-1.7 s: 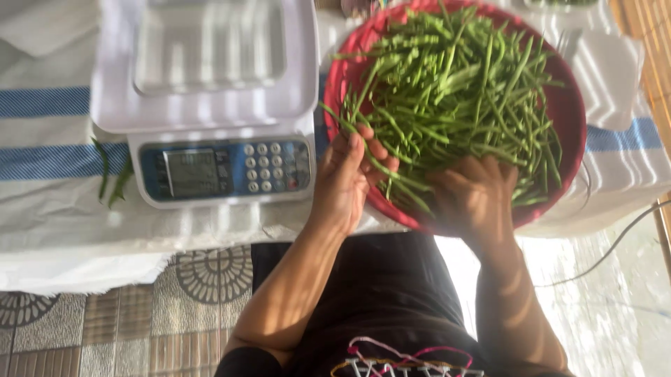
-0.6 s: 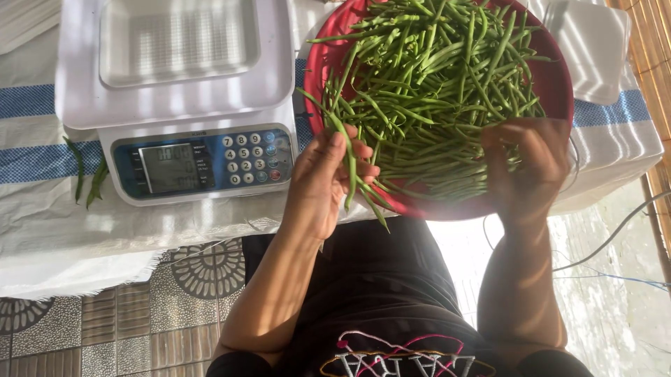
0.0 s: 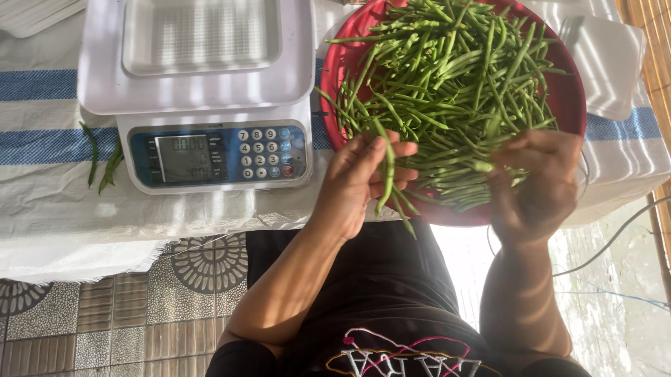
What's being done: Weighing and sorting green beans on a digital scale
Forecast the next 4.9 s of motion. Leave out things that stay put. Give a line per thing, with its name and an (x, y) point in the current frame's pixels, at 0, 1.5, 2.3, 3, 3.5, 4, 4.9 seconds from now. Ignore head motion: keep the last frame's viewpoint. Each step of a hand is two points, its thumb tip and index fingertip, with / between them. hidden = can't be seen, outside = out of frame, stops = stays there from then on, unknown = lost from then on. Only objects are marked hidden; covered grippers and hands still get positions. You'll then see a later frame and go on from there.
bunch of green beans: (388, 168) (342, 159) (389, 149) (360, 157) (367, 165) (360, 157) (360, 169)
left hand: (383, 144)/(395, 138) (334, 131)/(344, 123) (386, 127)/(396, 118) (344, 132)/(351, 118) (350, 139)/(358, 126) (349, 140)/(356, 121) (350, 147)/(350, 131)
right hand: (494, 156)/(498, 158) (438, 168)/(438, 166) (429, 195)/(430, 189) (457, 151)/(449, 154) (490, 42)/(497, 47) (411, 132)/(405, 134) (477, 46)/(469, 45)

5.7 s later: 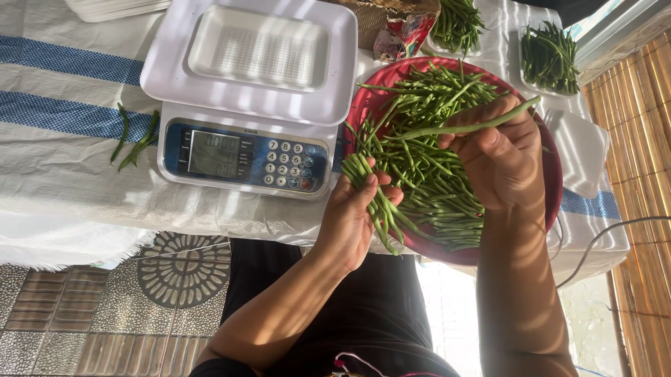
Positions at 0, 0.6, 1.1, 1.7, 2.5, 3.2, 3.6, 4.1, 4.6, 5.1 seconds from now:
bunch of green beans: (377, 197) (377, 199) (376, 197) (319, 180) (252, 18) (254, 39) stops
left hand: (372, 179)/(373, 164) (374, 178)/(373, 163) (366, 173)/(373, 158) (313, 173)/(315, 163) (232, 180)/(199, 175) (236, 170)/(210, 161) (244, 173)/(216, 168) (258, 176)/(233, 176) (303, 185)/(290, 183) (304, 187)/(296, 186)
right hand: (483, 137)/(489, 118) (420, 164)/(434, 154) (369, 180)/(373, 174) (319, 199)/(315, 167) (274, 36)/(257, 8) (211, 78)/(193, 25) (366, 147)/(375, 118) (557, 161)/(564, 146) (497, 152)/(500, 154) (562, 142)/(559, 147)

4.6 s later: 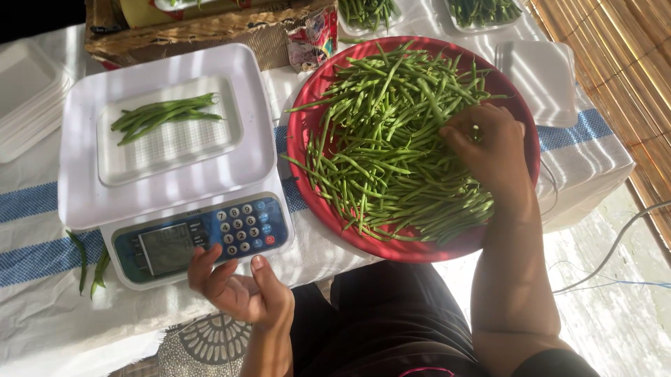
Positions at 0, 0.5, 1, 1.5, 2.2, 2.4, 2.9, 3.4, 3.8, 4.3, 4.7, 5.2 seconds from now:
bunch of green beans: hidden (510, 96) (485, 118) (355, 254) (330, 249) (334, 238) (319, 234) (321, 238) (327, 237) (317, 225) (305, 222) (292, 230)
left hand: (252, 260)/(236, 267) (253, 263)/(243, 267) (265, 272)/(259, 277) (339, 257)/(343, 233) (314, 244)/(328, 236) (317, 233)/(329, 216) (306, 229)/(319, 216) (304, 228)/(315, 222) (311, 227)/(323, 220) (302, 218)/(309, 205) (287, 225)/(289, 208) (273, 231)/(280, 218)
right hand: (445, 129)/(449, 130) (498, 109)/(498, 113) (479, 132)/(479, 132) (367, 250)/(366, 250) (422, 146)/(426, 145) (393, 197)/(393, 198) (388, 206)/(385, 202) (420, 158)/(418, 144) (430, 160)/(436, 159) (364, 214)/(368, 224) (342, 218)/(347, 218) (362, 187)/(363, 177)

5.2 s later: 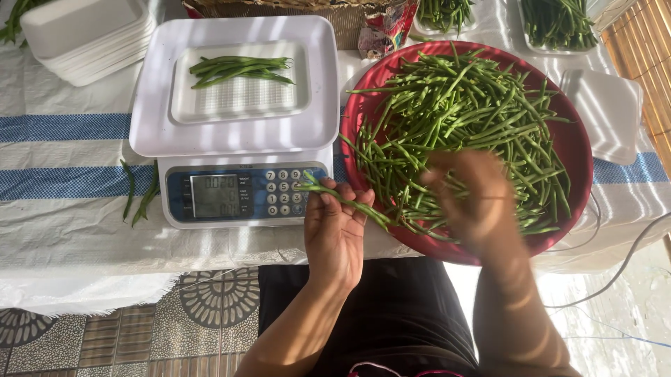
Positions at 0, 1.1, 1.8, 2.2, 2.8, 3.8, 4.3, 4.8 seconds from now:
bunch of green beans: (343, 199) (373, 209) (381, 211) (379, 213) (383, 216) (374, 218) (373, 211) (379, 183)
left hand: (326, 196)/(334, 185) (363, 197)/(371, 187) (377, 201)/(386, 189) (375, 203)/(382, 193) (378, 211)/(386, 200) (370, 211)/(378, 200) (371, 204)/(376, 193) (370, 181)/(372, 171)
right hand: (423, 171)/(426, 162) (499, 102)/(506, 98) (407, 197)/(397, 183) (373, 195)/(375, 195) (421, 89)/(394, 88) (416, 106)/(411, 96) (476, 66)/(472, 76) (381, 173)/(382, 168)

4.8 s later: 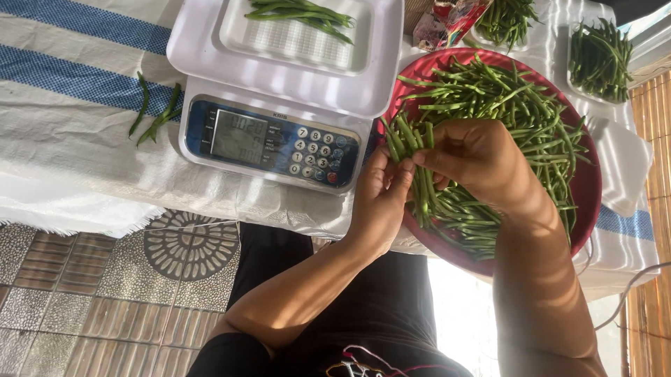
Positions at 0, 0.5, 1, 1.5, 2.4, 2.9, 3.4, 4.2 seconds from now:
bunch of green beans: (415, 168) (411, 167) (408, 166) (395, 171) (330, 75) (300, 31) (292, 34) (314, 38)
left hand: (406, 164)/(409, 155) (417, 171)/(411, 155) (412, 172)/(412, 157) (389, 166)/(388, 150) (224, 168)/(185, 154) (200, 157)/(170, 149) (203, 154)/(178, 145) (214, 154)/(192, 144)
right hand: (424, 158)/(425, 153) (420, 146)/(428, 148) (410, 139)/(420, 143) (385, 154)/(382, 132) (330, 81)/(330, 91) (313, 48)/(307, 21) (307, 36)/(307, 0) (619, 141)/(618, 130)

